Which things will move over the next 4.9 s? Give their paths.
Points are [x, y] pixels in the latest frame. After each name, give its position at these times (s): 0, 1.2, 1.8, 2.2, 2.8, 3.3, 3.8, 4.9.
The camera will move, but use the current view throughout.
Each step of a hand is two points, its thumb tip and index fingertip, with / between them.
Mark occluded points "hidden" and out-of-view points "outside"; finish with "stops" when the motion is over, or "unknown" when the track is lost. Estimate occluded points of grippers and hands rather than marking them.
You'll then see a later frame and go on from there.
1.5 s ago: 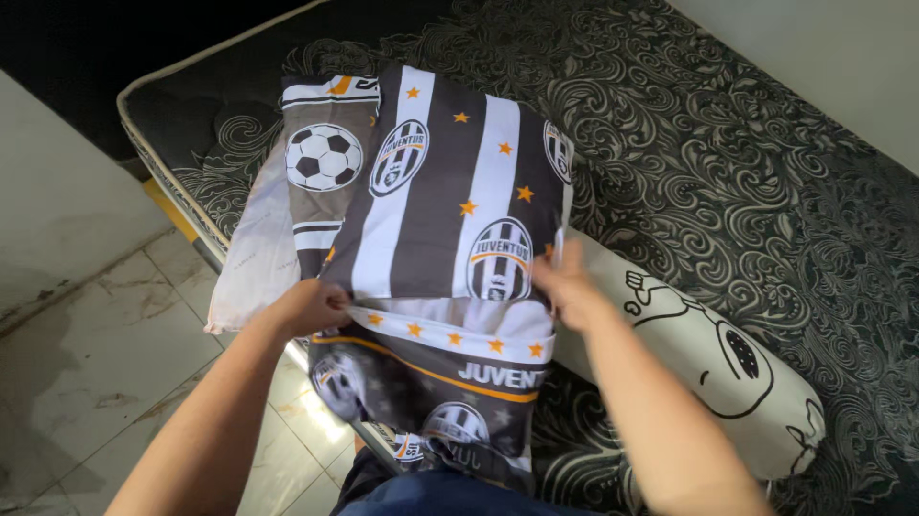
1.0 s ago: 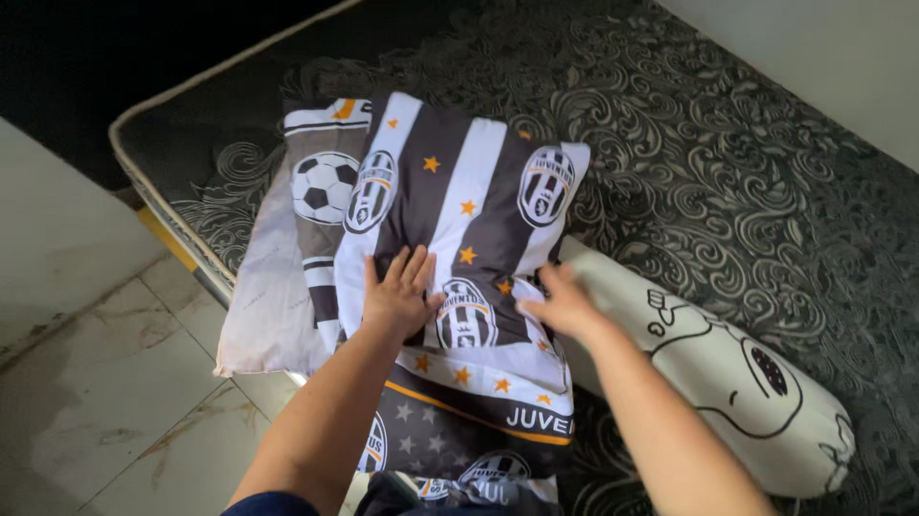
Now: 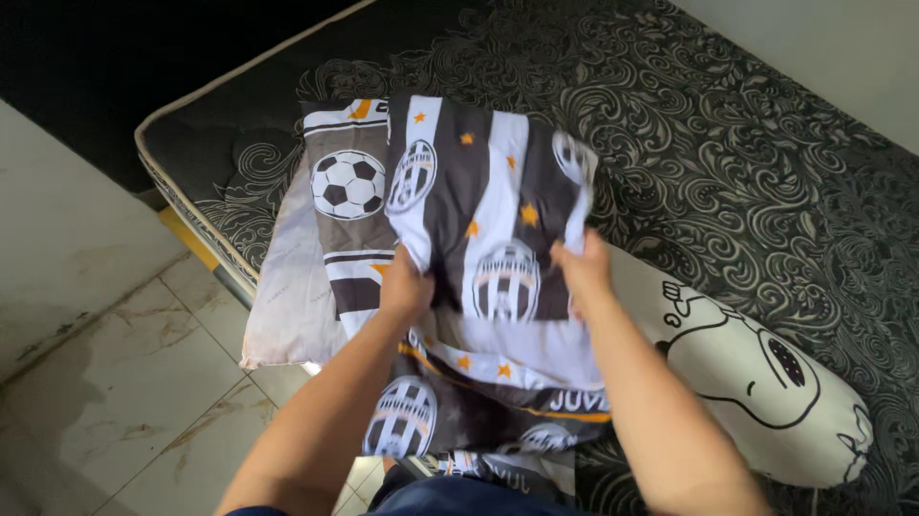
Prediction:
black-and-white striped Juventus pillow: [488, 280] [457, 259] [458, 284] [464, 337] [476, 320] [505, 286] [477, 271] [512, 337]
left hand: [432, 271]/[408, 242] [401, 233]/[393, 223] [398, 313]/[396, 313] [343, 255]/[337, 248] [346, 146]/[348, 163] [245, 96]/[242, 125] [458, 220]/[441, 151] [358, 306]/[335, 301]
right hand: [553, 245]/[563, 228] [588, 312]/[601, 291] [559, 408]/[555, 384] [596, 264]/[582, 271] [638, 164]/[642, 176] [815, 123]/[838, 134] [581, 165]/[613, 135] [639, 311]/[642, 286]

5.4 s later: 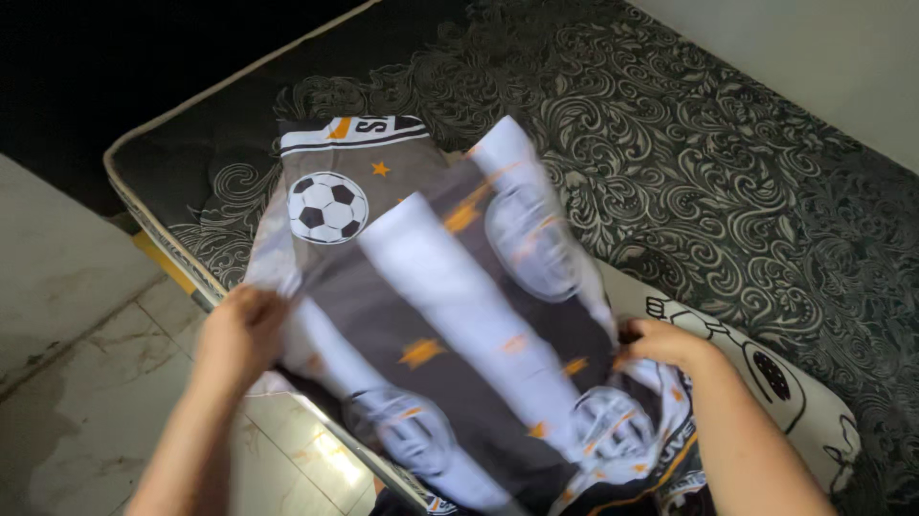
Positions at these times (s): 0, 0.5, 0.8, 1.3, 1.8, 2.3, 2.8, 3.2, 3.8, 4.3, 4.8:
black-and-white striped Juventus pillow: [510, 365] [496, 391] [495, 388] [493, 308] [467, 311] [479, 300] [493, 291] [476, 295] [476, 301] [479, 314] [469, 314]
left hand: [280, 309]/[278, 309] [463, 348]/[461, 290] [456, 271]/[405, 233] [407, 253]/[372, 200] [452, 293]/[437, 249] [571, 324]/[582, 281] [569, 284]/[577, 242] [518, 312]/[509, 255] [508, 304]/[508, 254] [500, 362]/[501, 315] [442, 290]/[427, 249]
right hand: [621, 351]/[608, 330] [473, 348]/[477, 311] [701, 380]/[730, 379] [664, 247]/[697, 222] [562, 265]/[574, 242] [631, 345]/[644, 334] [677, 277]/[743, 247] [552, 293]/[580, 262] [524, 319]/[518, 305] [520, 341]/[536, 294] [521, 289]/[538, 253]

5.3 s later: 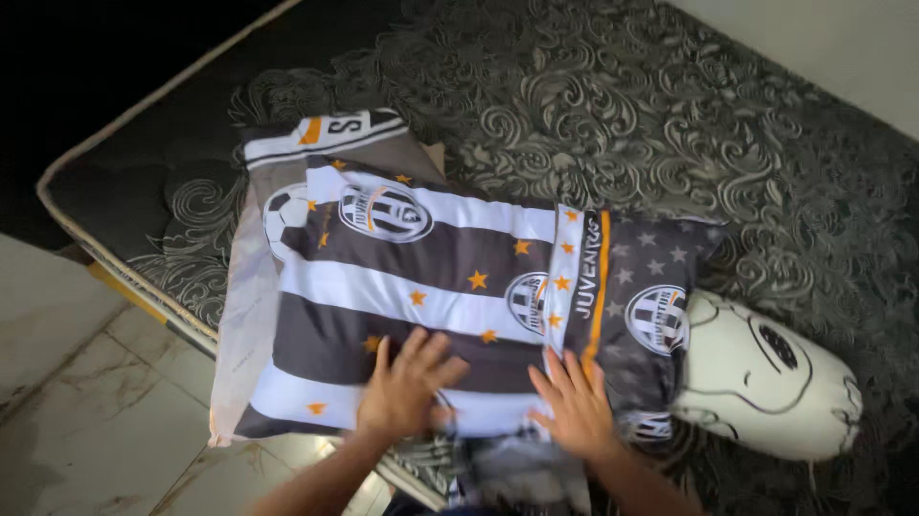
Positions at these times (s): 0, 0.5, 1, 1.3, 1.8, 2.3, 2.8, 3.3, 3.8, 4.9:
black-and-white striped Juventus pillow: [474, 312] [486, 300] [487, 301] [483, 303] [485, 304] [485, 304] [504, 303] [528, 98] [493, 309] [473, 315]
left hand: [456, 404]/[467, 345] [536, 407]/[553, 383] [574, 422]/[576, 405] [545, 470]/[541, 428] [532, 392]/[514, 376] [504, 277]/[490, 230] [373, 217]/[321, 213] [222, 172]/[196, 110] [349, 262]/[316, 231] [327, 307]/[264, 296]
right hand: [523, 407]/[529, 361] [564, 401]/[588, 388] [611, 400]/[602, 389] [605, 357]/[598, 335] [599, 294]/[614, 251] [547, 237]/[565, 193] [674, 246]/[703, 254] [840, 253]/[827, 200] [694, 275]/[722, 238] [626, 314]/[671, 290]

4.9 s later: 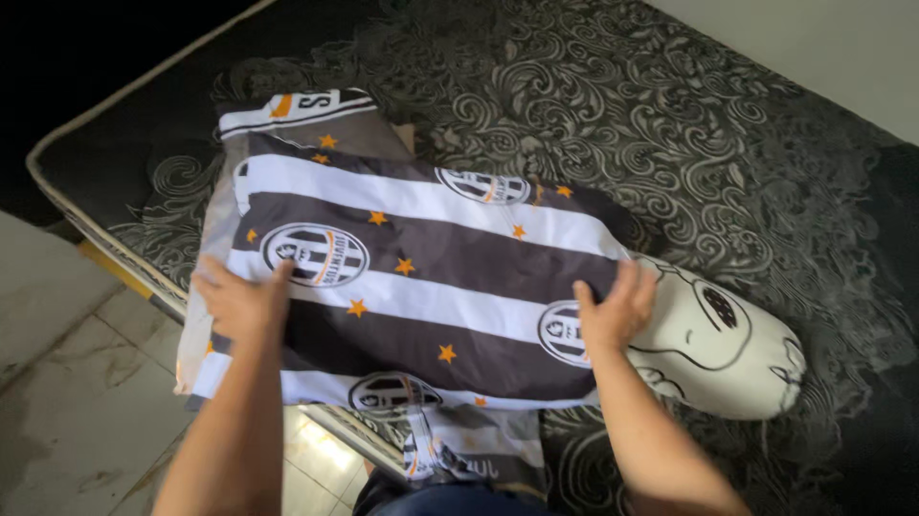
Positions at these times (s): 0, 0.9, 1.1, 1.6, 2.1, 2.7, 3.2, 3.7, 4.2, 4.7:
black-and-white striped Juventus pillow: [424, 284] [455, 287] [514, 302] [770, 450] outside outside hidden outside outside outside
left hand: [290, 275]/[232, 263] [349, 276]/[319, 269] [394, 255]/[376, 245] [697, 339]/[665, 319] outside outside unknown
right hand: [572, 291]/[612, 268] [609, 290]/[619, 299] [692, 315]/[697, 321] outside outside unknown

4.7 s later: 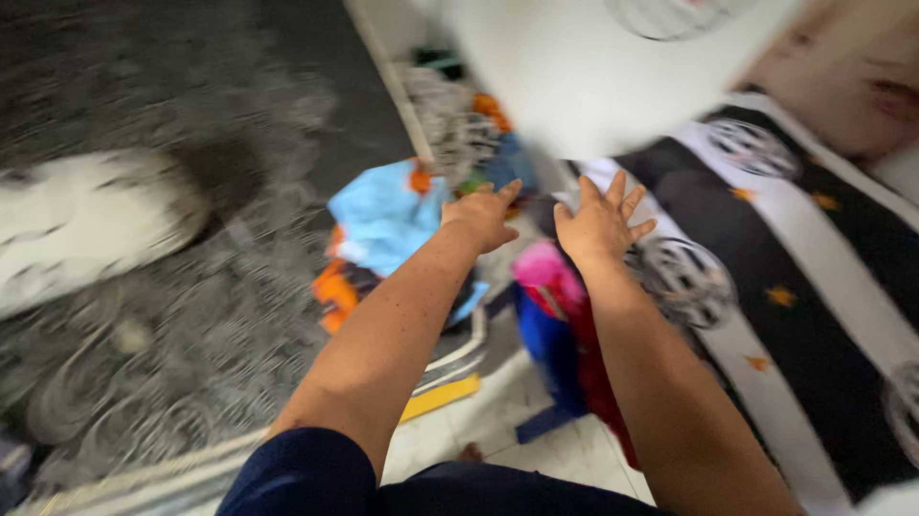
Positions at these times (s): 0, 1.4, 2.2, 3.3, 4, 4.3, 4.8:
gray Juventus-print bolster cover: hidden [74, 458] [136, 406] [31, 271] outside outside outside
left hand: [516, 242]/[516, 181] [1, 502]/outside [0, 396]/[3, 385] outside outside outside outside
right hand: [559, 211]/[584, 180] [32, 462]/[24, 438] [41, 400]/[47, 393] outside outside outside outside

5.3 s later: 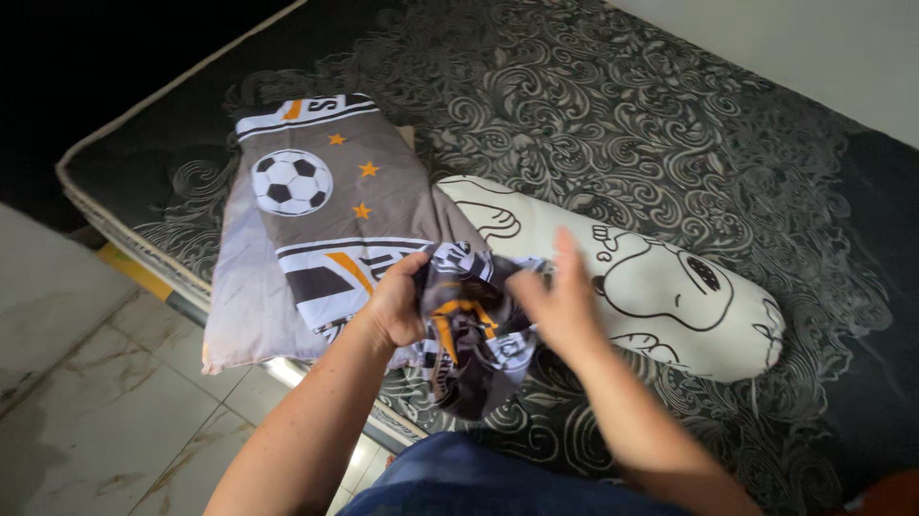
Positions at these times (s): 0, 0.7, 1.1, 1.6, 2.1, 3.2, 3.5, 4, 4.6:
gray Juventus-print bolster cover: [474, 330] [471, 320] [463, 313] [482, 327] [458, 311] [462, 286] [466, 295] [487, 271] [542, 309]
left hand: [430, 256]/[471, 275] [419, 299]/[423, 283] [465, 282]/[478, 281] [480, 335]/[476, 320] [432, 284]/[446, 289] [407, 245]/[429, 242] [448, 244]/[458, 238] [443, 229]/[440, 229] [568, 344]/[577, 322]
right hand: [513, 288]/[548, 238] [509, 297]/[484, 288] [491, 301]/[493, 284] [512, 285]/[495, 282] [501, 301]/[516, 258] [520, 265]/[530, 252] [493, 286]/[498, 256] [532, 212]/[525, 204] [501, 278]/[487, 267]

